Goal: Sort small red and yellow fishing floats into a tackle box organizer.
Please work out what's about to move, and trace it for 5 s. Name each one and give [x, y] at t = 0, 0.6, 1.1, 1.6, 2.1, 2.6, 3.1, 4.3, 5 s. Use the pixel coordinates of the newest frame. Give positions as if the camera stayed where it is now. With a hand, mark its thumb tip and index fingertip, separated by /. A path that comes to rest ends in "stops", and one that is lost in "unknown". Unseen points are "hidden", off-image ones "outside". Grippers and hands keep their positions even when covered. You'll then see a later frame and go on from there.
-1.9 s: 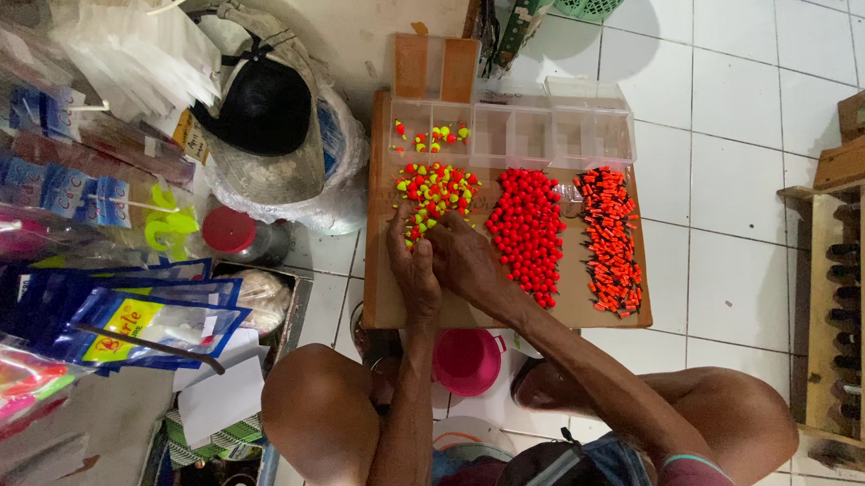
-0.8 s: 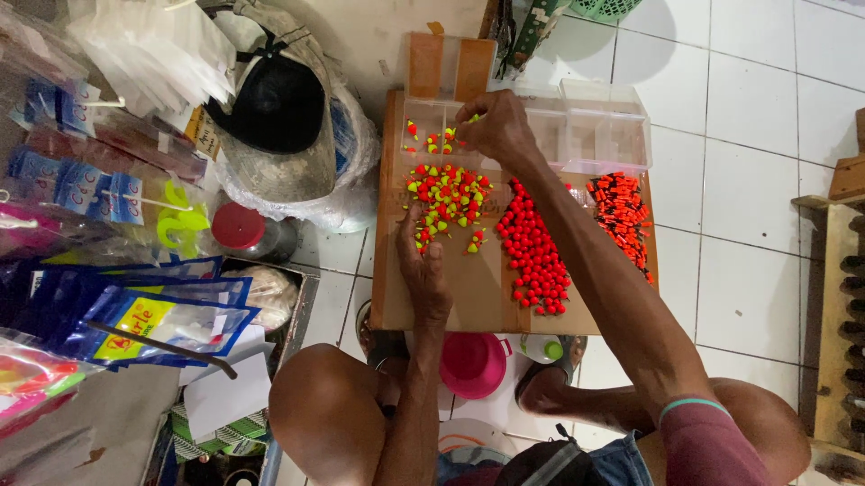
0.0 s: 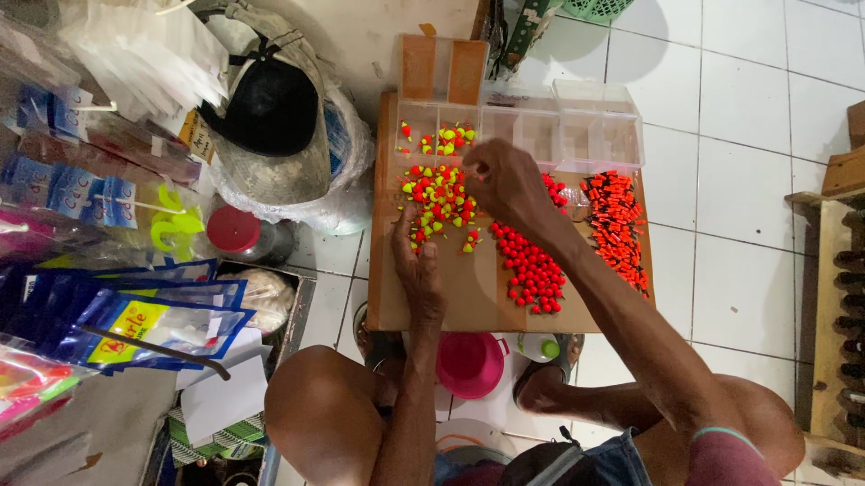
bunch of red and yellow floats: hidden [464, 208] [464, 204] [465, 201] [465, 201] [466, 201] [464, 199] [406, 124] [417, 137]
right hand: [470, 177]/[474, 164] [450, 229]/[465, 176] [453, 230]/[466, 183] [459, 221]/[465, 187] [456, 223]/[465, 185] [458, 217]/[466, 187] [457, 218]/[465, 188] [408, 132]/[410, 119] [447, 183]/[439, 166]

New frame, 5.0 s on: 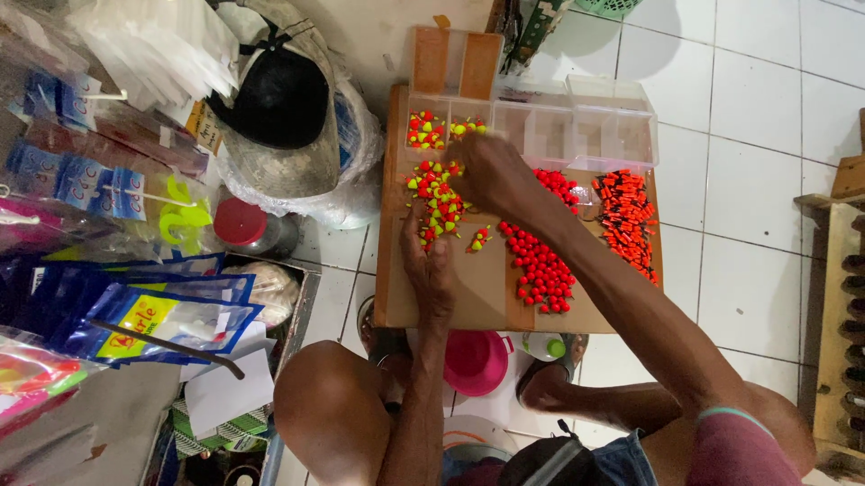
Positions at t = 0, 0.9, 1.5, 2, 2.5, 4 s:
few red and yellow floats: [478, 239] [480, 206] [471, 132] hidden hidden hidden
right hand: [457, 179]/[449, 162] [484, 213]/[475, 193] [479, 139]/[466, 122] [456, 237]/[450, 184] [447, 235]/[441, 193] [451, 232]/[452, 206]

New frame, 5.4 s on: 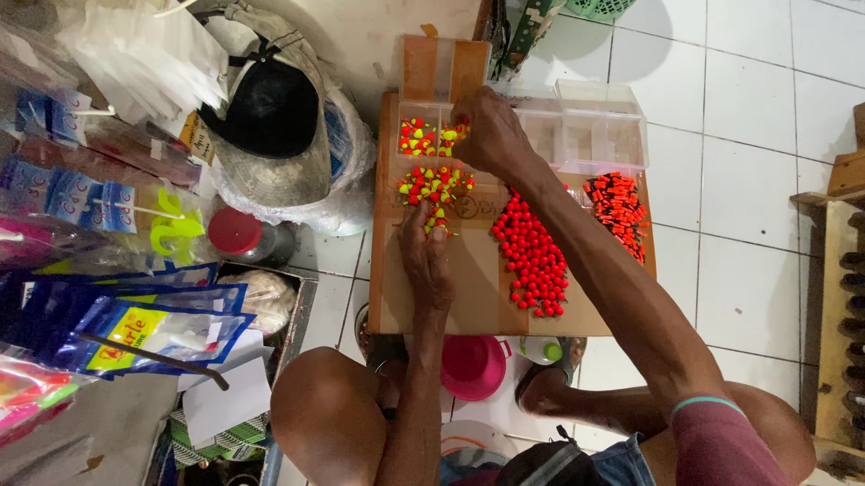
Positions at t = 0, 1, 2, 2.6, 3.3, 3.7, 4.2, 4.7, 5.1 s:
bunch of red and yellow floats: hidden [434, 216] [433, 222] [432, 220] [442, 222] [455, 218] [470, 133] [452, 124] [455, 129]
right hand: [461, 147]/[461, 125] [467, 194]/[466, 171] [438, 250]/[430, 204] [437, 248]/[429, 212] [449, 231]/[442, 210] [454, 227]/[448, 213] [461, 148]/[461, 138] [457, 127]/[457, 112] [457, 126]/[451, 114]

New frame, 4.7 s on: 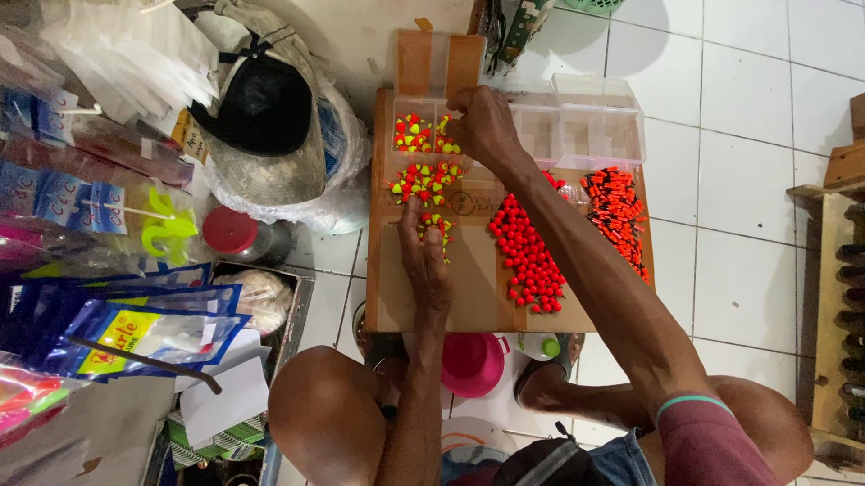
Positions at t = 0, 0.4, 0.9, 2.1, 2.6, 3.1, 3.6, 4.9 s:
bunch of red and yellow floats: [435, 229] [435, 229] [435, 229] [438, 237] [437, 237] [438, 240] [437, 238] [408, 118]
right hand: [454, 124]/[454, 109] [455, 123]/[448, 111] [454, 247]/[444, 216] [432, 252]/[428, 220] [430, 248]/[432, 223] [433, 251]/[432, 226] [433, 244]/[437, 228] [412, 131]/[411, 114]

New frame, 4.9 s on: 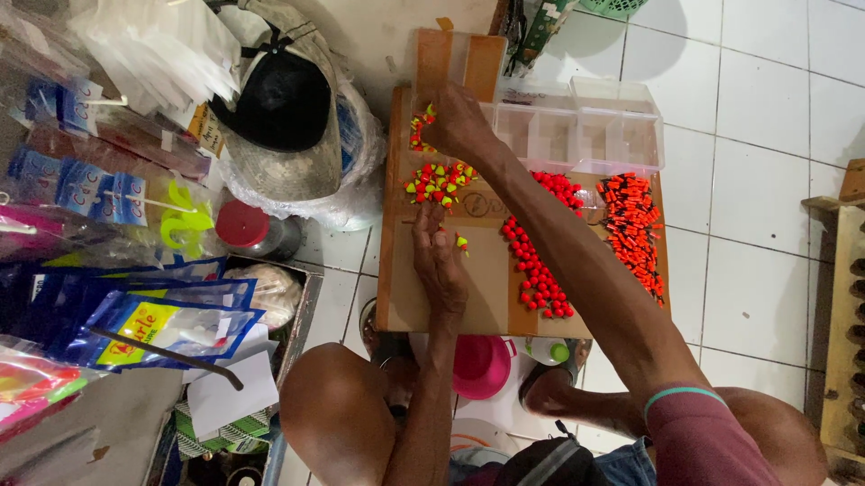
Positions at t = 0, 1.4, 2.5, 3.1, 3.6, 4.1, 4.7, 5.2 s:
bunch of red and yellow floats: [426, 117] [436, 134] hidden hidden hidden hidden hidden hidden
few red and yellow floats: [459, 243] [447, 260] [451, 246] [463, 182] [425, 121] hidden hidden hidden
left hand: [438, 233]/[426, 202] [421, 253]/[409, 202] [431, 250]/[416, 205] [428, 251]/[412, 208] [438, 249]/[417, 210] [438, 247]/[414, 209] [415, 244]/[394, 205] [407, 227]/[384, 196]
right hand: [429, 130]/[428, 113] [447, 273]/[435, 245] [451, 254]/[446, 241] [466, 192]/[458, 177] [436, 120]/[428, 115] [434, 116]/[446, 117] [420, 205]/[417, 178] [410, 216]/[405, 187]

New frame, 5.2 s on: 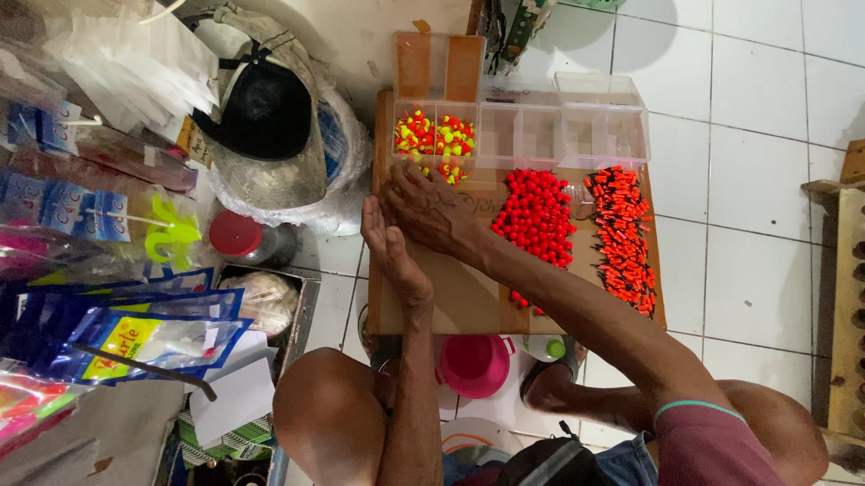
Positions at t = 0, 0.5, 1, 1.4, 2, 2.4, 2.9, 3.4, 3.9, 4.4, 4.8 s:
bunch of red and yellow floats: hidden hidden hidden hidden hidden [417, 183] [414, 125] [414, 125] [413, 125] hidden hidden
left hand: [388, 229]/[366, 199] [376, 196]/[369, 167] [362, 191]/[356, 167] [380, 165]/[367, 144] [335, 139]/[346, 116] [320, 144]/[335, 118] [314, 145]/[330, 119] [306, 143]/[323, 111] [299, 143]/[315, 110] [301, 145]/[318, 116] [306, 148]/[319, 115]
right hand: [395, 217]/[389, 189] [405, 217]/[401, 196] [406, 222]/[407, 206] [408, 221]/[404, 202] [408, 225]/[409, 209] [414, 221]/[413, 207] [413, 104]/[428, 102] [398, 105]/[408, 99] [417, 177]/[417, 169] [454, 264]/[425, 234] [448, 257]/[449, 244]

